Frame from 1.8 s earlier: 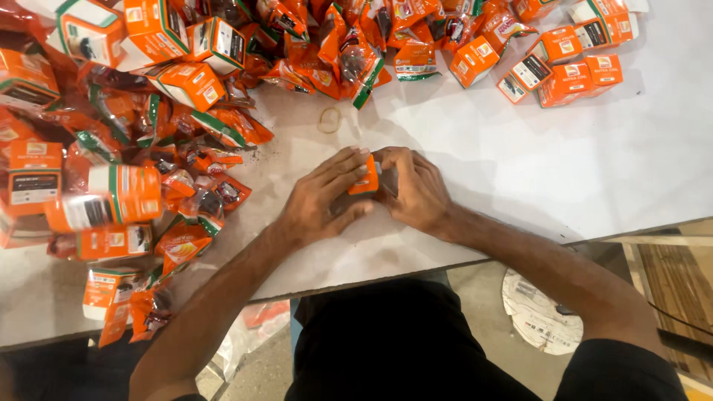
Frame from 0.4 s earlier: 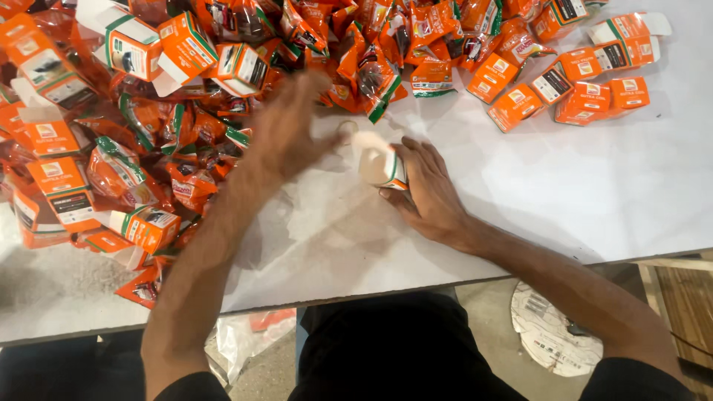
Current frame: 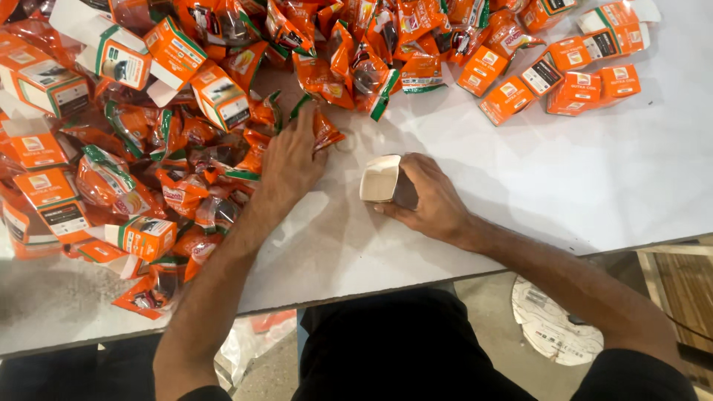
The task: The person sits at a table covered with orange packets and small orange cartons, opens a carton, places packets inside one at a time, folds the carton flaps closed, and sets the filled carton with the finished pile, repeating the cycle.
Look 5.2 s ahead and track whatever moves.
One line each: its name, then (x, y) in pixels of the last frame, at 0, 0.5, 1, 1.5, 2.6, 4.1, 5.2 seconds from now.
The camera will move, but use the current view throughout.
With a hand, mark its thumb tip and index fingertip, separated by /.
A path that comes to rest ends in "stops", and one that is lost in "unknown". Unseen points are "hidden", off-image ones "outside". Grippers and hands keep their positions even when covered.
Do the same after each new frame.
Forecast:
orange carton: (384, 182) (379, 187) (372, 186) (367, 181) (375, 192) (472, 91) (472, 91)
orange packet: (320, 126) (326, 171) (374, 189) hidden hidden hidden hidden
orange packet: hidden (268, 157) (268, 157) (268, 157) (268, 157) (278, 160) (367, 192)
left hand: (319, 150)/(311, 114) (339, 183)/(326, 171) (366, 194)/(366, 181) (366, 180)/(363, 174) (374, 219)/(370, 202) (282, 176)/(280, 137) (357, 178)/(342, 154)
right hand: (378, 209)/(392, 169) (377, 214)/(387, 174) (376, 214)/(383, 173) (375, 213)/(376, 172) (375, 212)/(393, 178) (371, 214)/(380, 175) (365, 216)/(372, 176)

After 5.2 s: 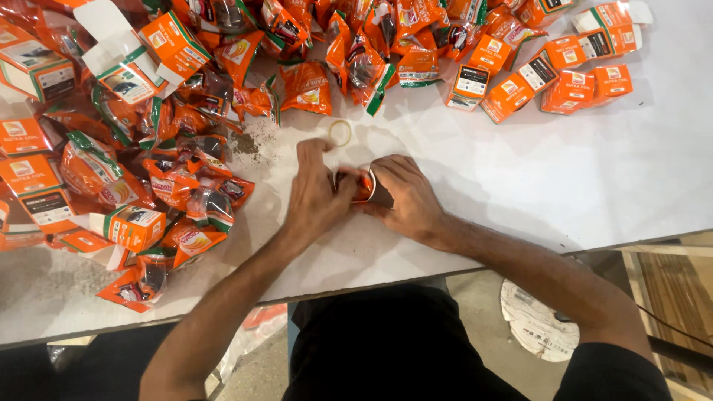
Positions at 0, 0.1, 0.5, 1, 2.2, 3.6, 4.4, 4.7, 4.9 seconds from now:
orange carton: (356, 185) (356, 179) (349, 178) (356, 183) (475, 86) (481, 83) stops
orange carton: hidden hidden hidden hidden hidden (376, 180) (362, 179) (354, 169) (354, 170)
orange packet: (305, 88) (305, 88) (305, 88) (305, 88) (305, 88) (350, 179) (361, 180) (360, 172) (352, 174)
left hand: (352, 173)/(336, 148) (351, 172)/(342, 150) (343, 183)/(350, 171) (358, 197)/(355, 165) (209, 79)/(176, 12) (347, 201)/(356, 182) (364, 175)/(353, 163) (357, 161)/(344, 156) (353, 168)/(352, 159)
right hand: (358, 211)/(366, 171) (359, 210)/(368, 166) (363, 205)/(356, 172) (365, 203)/(368, 182) (459, 106)/(487, 62) (367, 206)/(373, 164) (368, 197)/(369, 159) (360, 199)/(373, 153) (364, 198)/(364, 164)

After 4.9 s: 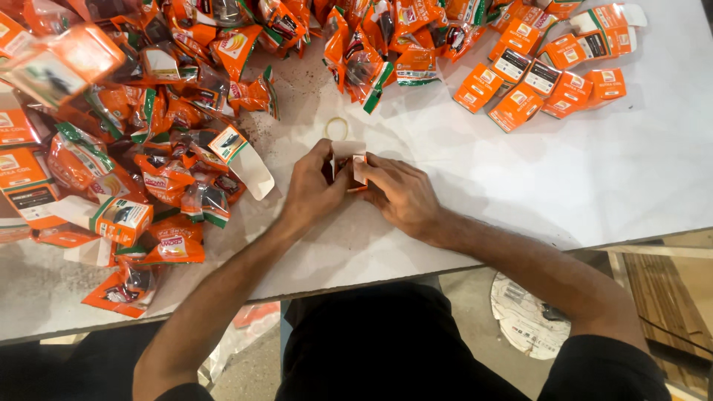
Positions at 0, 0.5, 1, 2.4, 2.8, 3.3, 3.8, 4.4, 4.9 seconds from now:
orange carton: (350, 168) (355, 172) (361, 171) (461, 111) stops
orange carton: (239, 158) (239, 158) (239, 158) (365, 167) (358, 167) (353, 164) (351, 168) (357, 173) (354, 174)
orange packet: (254, 94) (254, 94) (254, 94) (295, 125) (356, 179) (352, 170) (349, 173) hidden hidden
left hand: (349, 166)/(348, 157) (355, 181)/(356, 154) (358, 197)/(350, 182) (291, 146)/(296, 121) (348, 193)/(356, 171) (347, 170)/(340, 150) (336, 169)/(345, 160) (348, 193)/(355, 175) (357, 209)/(351, 189)
right hand: (360, 197)/(360, 163) (360, 194)/(366, 168) (358, 192)/(380, 162) (362, 195)/(373, 150) (373, 192)/(366, 153) (363, 193)/(374, 150) (363, 195)/(355, 158) (367, 192)/(377, 165) (367, 197)/(369, 150)

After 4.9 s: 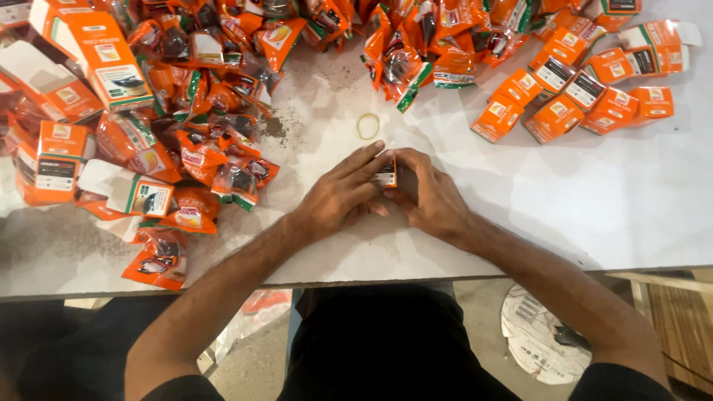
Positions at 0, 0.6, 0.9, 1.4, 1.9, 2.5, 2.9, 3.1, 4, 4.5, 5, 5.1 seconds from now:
orange carton: (383, 173) (525, 98) (545, 95) stops
orange carton: (109, 65) (107, 42) (426, 147) (421, 154) (399, 168) (394, 168) (388, 166) (391, 165) (398, 170) (393, 172) (507, 106) (507, 106)
orange packet: (405, 76) (405, 76) (405, 76) (390, 60) (393, 179) (392, 170) (388, 173) (385, 170) hidden hidden hidden hidden
left hand: (381, 208)/(376, 188) (157, 105)/(101, 68) (400, 158)/(413, 139) (378, 72)/(389, 42) (383, 182)/(390, 167) (390, 167)/(375, 142) (386, 161)/(375, 164) (378, 176)/(381, 162) (382, 193)/(391, 173) (380, 198)/(385, 177) outside outside
right hand: (391, 198)/(398, 150) (501, 121)/(540, 79) (428, 166)/(430, 119) (415, 183)/(429, 138) (399, 196)/(405, 153) (392, 196)/(402, 152) (393, 196)/(399, 154) (395, 194)/(389, 153) (398, 193)/(411, 170) (395, 194)/(401, 146) (425, 157)/(451, 109) (405, 170)/(422, 126)

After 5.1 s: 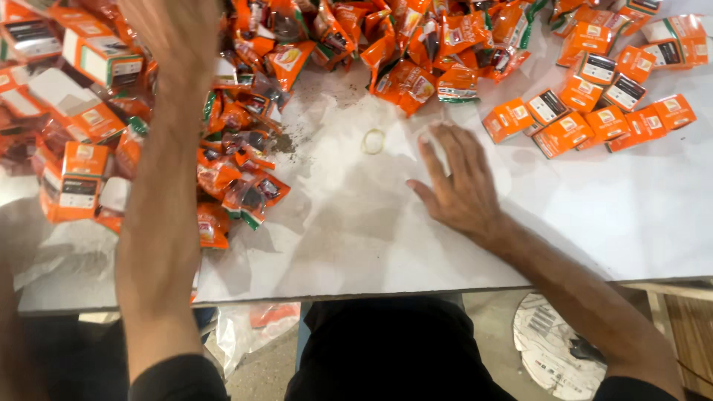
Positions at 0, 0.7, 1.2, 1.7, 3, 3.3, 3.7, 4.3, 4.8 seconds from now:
orange carton: hidden (360, 216) (386, 203) (399, 189) (380, 186) (382, 188) (392, 192) (391, 192) (440, 161)
orange packet: (405, 86) (405, 86) (421, 101) (372, 192) (379, 189) (381, 194) hidden hidden hidden
left hand: (224, 20)/(214, 24) (405, 108)/(404, 102) (392, 120)/(425, 85) (369, 194)/(362, 176) (384, 194)/(385, 179) (368, 187)/(383, 180) (382, 198)/(390, 180) (387, 216)/(384, 202) (307, 195)/(311, 176)
right hand: (411, 183)/(427, 140) (399, 228)/(407, 166) (387, 228)/(401, 187) (393, 216)/(404, 166) (395, 219)/(393, 177) (398, 217)/(385, 183) (395, 217)/(394, 193) (394, 214)/(410, 191) (434, 176)/(442, 149)

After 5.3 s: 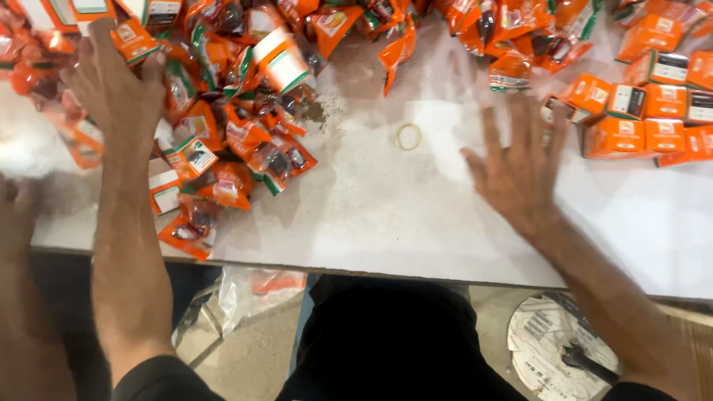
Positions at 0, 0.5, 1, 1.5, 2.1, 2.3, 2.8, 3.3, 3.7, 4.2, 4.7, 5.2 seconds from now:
orange carton: (131, 42) (418, 120) (442, 160) (440, 183) (425, 169) (421, 168) (421, 168) (425, 178) (431, 177) (549, 120) (556, 124) (556, 124)
orange carton: (281, 61) (281, 61) (281, 61) (281, 61) (281, 61) (281, 61) (281, 61) (281, 61) (281, 61) (316, 180) (422, 160) (425, 174)
orange packet: (398, 51) (398, 51) (397, 57) (433, 175) (423, 169) (420, 173) (417, 174) hidden hidden hidden hidden hidden
left hand: (160, 74)/(108, 31) (390, 126)/(391, 115) (402, 80)/(392, 55) (411, 199)/(420, 189) (415, 175)/(419, 153) (411, 167)/(412, 159) (408, 165)/(421, 164) (420, 198)/(430, 169) (419, 203)/(423, 185) (323, 184)/(312, 159) (324, 86)/(304, 48) (383, 199)/(390, 182)
right hand: (461, 152)/(488, 106) (406, 167)/(419, 116) (438, 189)/(456, 149) (428, 203)/(434, 164) (421, 201)/(437, 161) (421, 200)/(445, 155) (431, 201)/(424, 160) (427, 197)/(445, 175) (425, 196)/(445, 166) (507, 141)/(555, 97) (421, 192)/(435, 150) (417, 206)/(430, 169)

